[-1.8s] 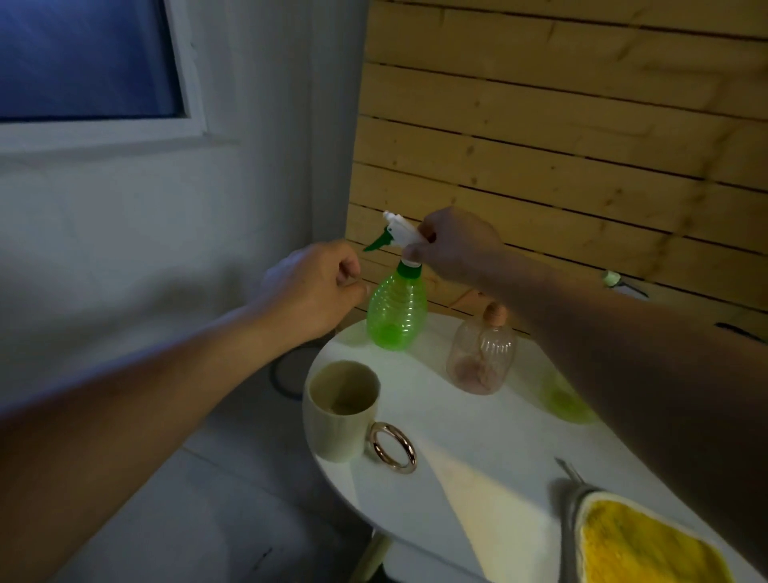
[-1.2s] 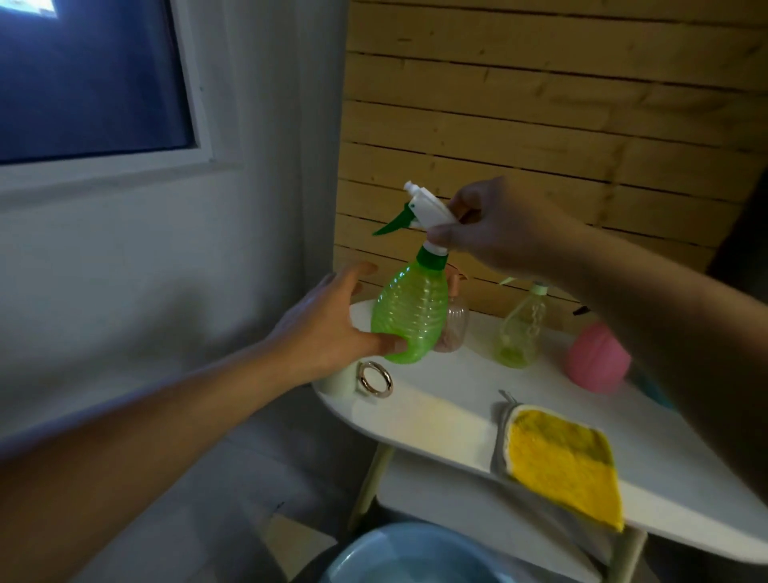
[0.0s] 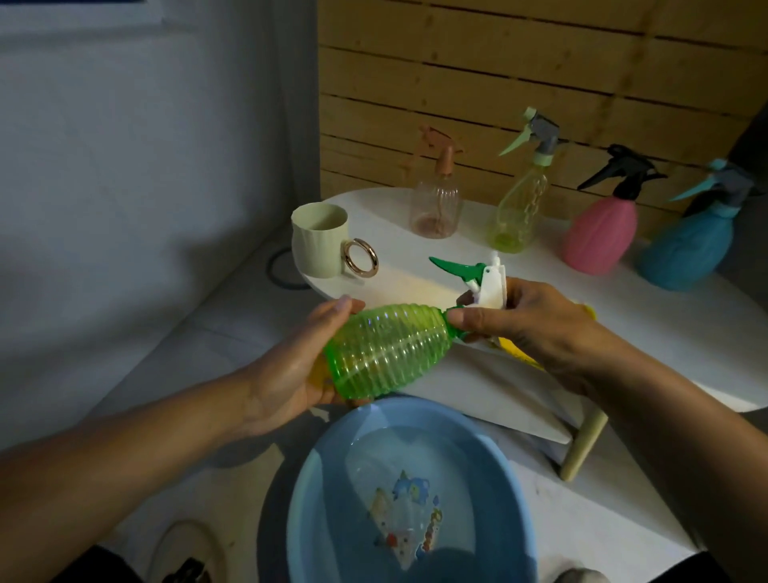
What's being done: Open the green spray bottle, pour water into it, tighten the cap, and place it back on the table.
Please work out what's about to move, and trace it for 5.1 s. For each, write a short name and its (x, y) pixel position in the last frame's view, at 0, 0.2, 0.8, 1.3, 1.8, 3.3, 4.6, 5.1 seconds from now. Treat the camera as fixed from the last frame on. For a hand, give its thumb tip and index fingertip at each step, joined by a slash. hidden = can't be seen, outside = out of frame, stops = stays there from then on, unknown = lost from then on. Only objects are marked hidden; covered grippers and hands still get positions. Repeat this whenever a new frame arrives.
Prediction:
green ribbed bottle: (389, 349) (392, 341) (387, 334) (367, 351) (372, 358) (353, 428) (348, 439) (347, 434)
white and green spray head: (487, 288) (491, 286) (542, 250) (530, 289) (513, 296) (512, 306) stops
pale green mug with gold ring handle: (322, 239) (322, 239) (322, 239) (322, 239) (322, 239) (423, 419) (432, 487) (441, 431)
left hand: (362, 308)/(372, 314) (392, 390)/(380, 305) (367, 311)/(392, 336) (372, 397)/(368, 331) (379, 404)/(371, 329) (344, 476)/(353, 400) (336, 483)/(354, 408) (336, 484)/(354, 403)
right hand: (451, 319)/(458, 308) (451, 311)/(462, 294) (498, 270)/(511, 254) (511, 279)/(534, 278) (504, 252)/(526, 246) (447, 384)/(468, 406) (444, 468)/(461, 488) (456, 411)/(481, 427)

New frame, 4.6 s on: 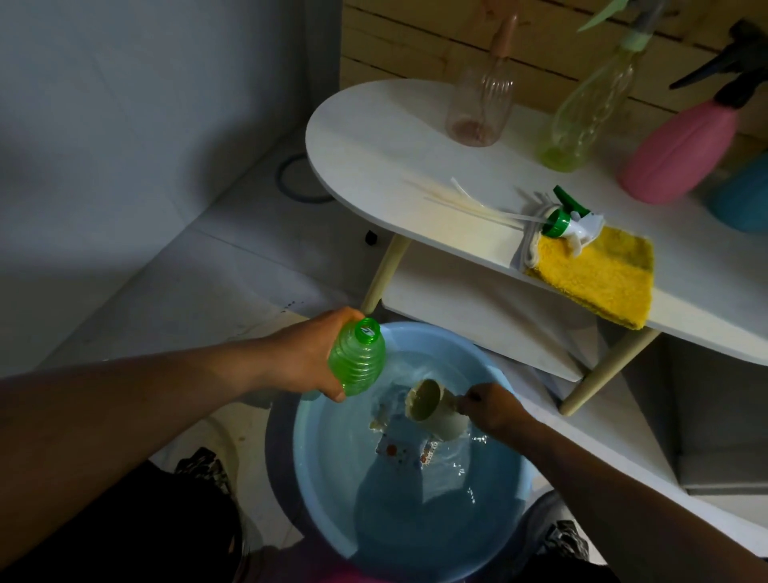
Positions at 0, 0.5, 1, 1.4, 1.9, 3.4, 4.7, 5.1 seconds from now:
green ribbed bottle: (358, 356) (357, 351) (382, 350) (391, 347) (397, 349) (401, 353) (408, 354) (410, 353)
pale green mug with gold ring handle: (437, 409) (456, 358) (463, 299) (458, 306) (468, 306) (468, 299) (466, 282) (460, 278)
left hand: (344, 397)/(367, 326) (343, 398)/(367, 321) (371, 393)/(389, 315) (385, 392)/(399, 312) (390, 394)/(403, 317) (392, 398)/(409, 319) (402, 400)/(417, 330) (404, 396)/(420, 326)
right hand: (451, 393)/(466, 412) (477, 339)/(500, 357) (497, 270)/(522, 297) (488, 275)/(525, 298) (489, 275)/(537, 299) (491, 270)/(526, 283) (493, 279)/(525, 286) (491, 285)/(513, 296)

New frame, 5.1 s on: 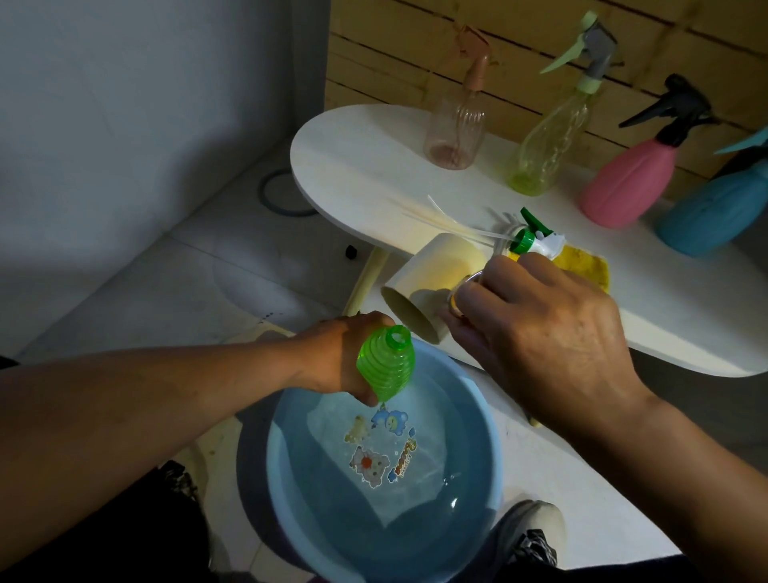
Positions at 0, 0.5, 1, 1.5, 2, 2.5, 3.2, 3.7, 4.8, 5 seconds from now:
green ribbed bottle: (386, 362) (354, 374) (355, 377) (341, 381) (341, 382) (356, 373) (369, 373) stops
pale green mug with gold ring handle: (433, 286) (421, 328) (413, 414) (408, 423) (427, 391) (429, 332) (429, 326) (428, 323) (422, 321) (421, 319)
left hand: (380, 404)/(396, 336) (339, 411)/(363, 345) (340, 415)/(366, 345) (330, 421)/(358, 354) (324, 418)/(356, 352) (348, 414)/(366, 345) (360, 416)/(373, 344) (363, 415)/(374, 345) (364, 417)/(384, 344) (364, 417)/(383, 345)
right hand: (462, 293)/(481, 304) (438, 315)/(465, 327) (426, 404)/(432, 407) (420, 419)/(425, 426) (431, 368)/(462, 386) (454, 309)/(483, 327) (442, 298)/(484, 320) (441, 294)/(482, 315) (433, 299)/(466, 308) (433, 300)/(463, 307)

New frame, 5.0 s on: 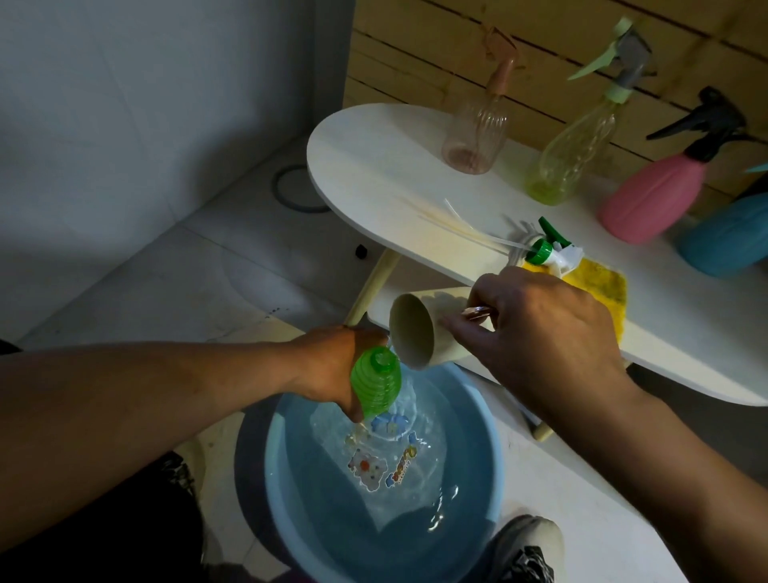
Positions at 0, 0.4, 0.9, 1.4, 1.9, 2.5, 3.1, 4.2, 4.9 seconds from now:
green ribbed bottle: (376, 381) (376, 381) (380, 381) (380, 381) (357, 384) (350, 383) (350, 381) (371, 373) (375, 375)
pale green mug with gold ring handle: (432, 327) (432, 323) (429, 316) (418, 313) (432, 358) (416, 417) (421, 408) (427, 337) (434, 329)
left hand: (366, 421)/(390, 349) (367, 419)/(385, 354) (372, 418)/(386, 354) (373, 414)/(394, 353) (342, 419)/(371, 357) (337, 418)/(361, 358) (332, 415)/(361, 355) (362, 410)/(381, 342) (364, 412)/(385, 349)
right hand: (445, 308)/(476, 317) (448, 320)/(478, 327) (448, 324)/(477, 330) (441, 331)/(462, 333) (438, 335)/(463, 347) (425, 407)/(431, 408) (426, 394)/(443, 403) (443, 311)/(479, 331) (447, 301)/(481, 317)

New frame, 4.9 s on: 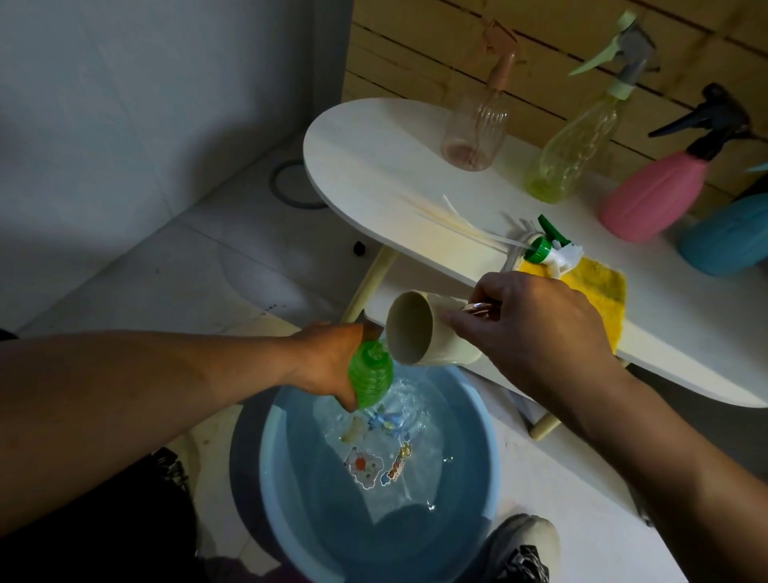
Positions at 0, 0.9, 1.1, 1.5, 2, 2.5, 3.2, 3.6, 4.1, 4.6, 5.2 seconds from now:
green ribbed bottle: (371, 374) (373, 375) (373, 376) (375, 377) (378, 374) (380, 374) (391, 345) (373, 296) (359, 276) (351, 267) (393, 270)
white and green spray head: (554, 251) (554, 251) (554, 251) (554, 251) (554, 251) (554, 251) (554, 251) (554, 251) (554, 251) (549, 245) (544, 238)
pale green mug with gold ring handle: (430, 328) (424, 326) (422, 324) (420, 320) (420, 311) (420, 304) (451, 248) (397, 115) (337, 132) stops
left hand: (359, 411)/(382, 348) (363, 412)/(382, 353) (364, 413)/(382, 355) (366, 416)/(385, 357) (367, 411)/(384, 357) (373, 409)/(389, 353) (392, 386)/(406, 321) (377, 340)/(385, 268) (366, 318)/(371, 240) (360, 308)/(368, 233) (400, 310)/(405, 233)
right hand: (444, 300)/(478, 317) (436, 302)/(464, 311) (437, 305)/(463, 313) (438, 315)/(465, 316) (438, 318)/(465, 321) (448, 316)/(464, 323) (515, 221)/(515, 251) (474, 127)/(457, 150) (390, 135)/(382, 154) (395, 116)/(406, 127) (531, 223)/(559, 268)

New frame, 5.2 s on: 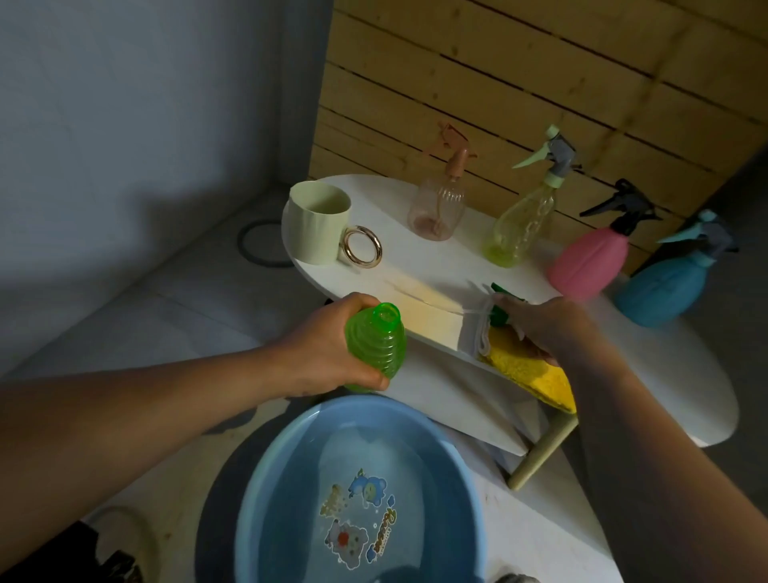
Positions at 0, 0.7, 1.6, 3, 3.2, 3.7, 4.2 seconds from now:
green ribbed bottle: (376, 344) (367, 356) (369, 359) (396, 363) (399, 356) (389, 336) (381, 329)
white and green spray head: (509, 310) (543, 194) (518, 175) (410, 295) (421, 278) (395, 258) (406, 257)
left hand: (386, 384)/(385, 307) (377, 394)/(377, 325) (373, 392)/(378, 341) (407, 402)/(413, 344) (414, 390)/(416, 328) (418, 368)/(411, 301) (400, 323)/(400, 321)
right hand: (495, 293)/(523, 332) (498, 209)/(555, 186) (466, 203)/(532, 140) (404, 332)/(405, 275) (390, 315)/(430, 263) (395, 296)/(402, 277) (359, 281)/(413, 279)

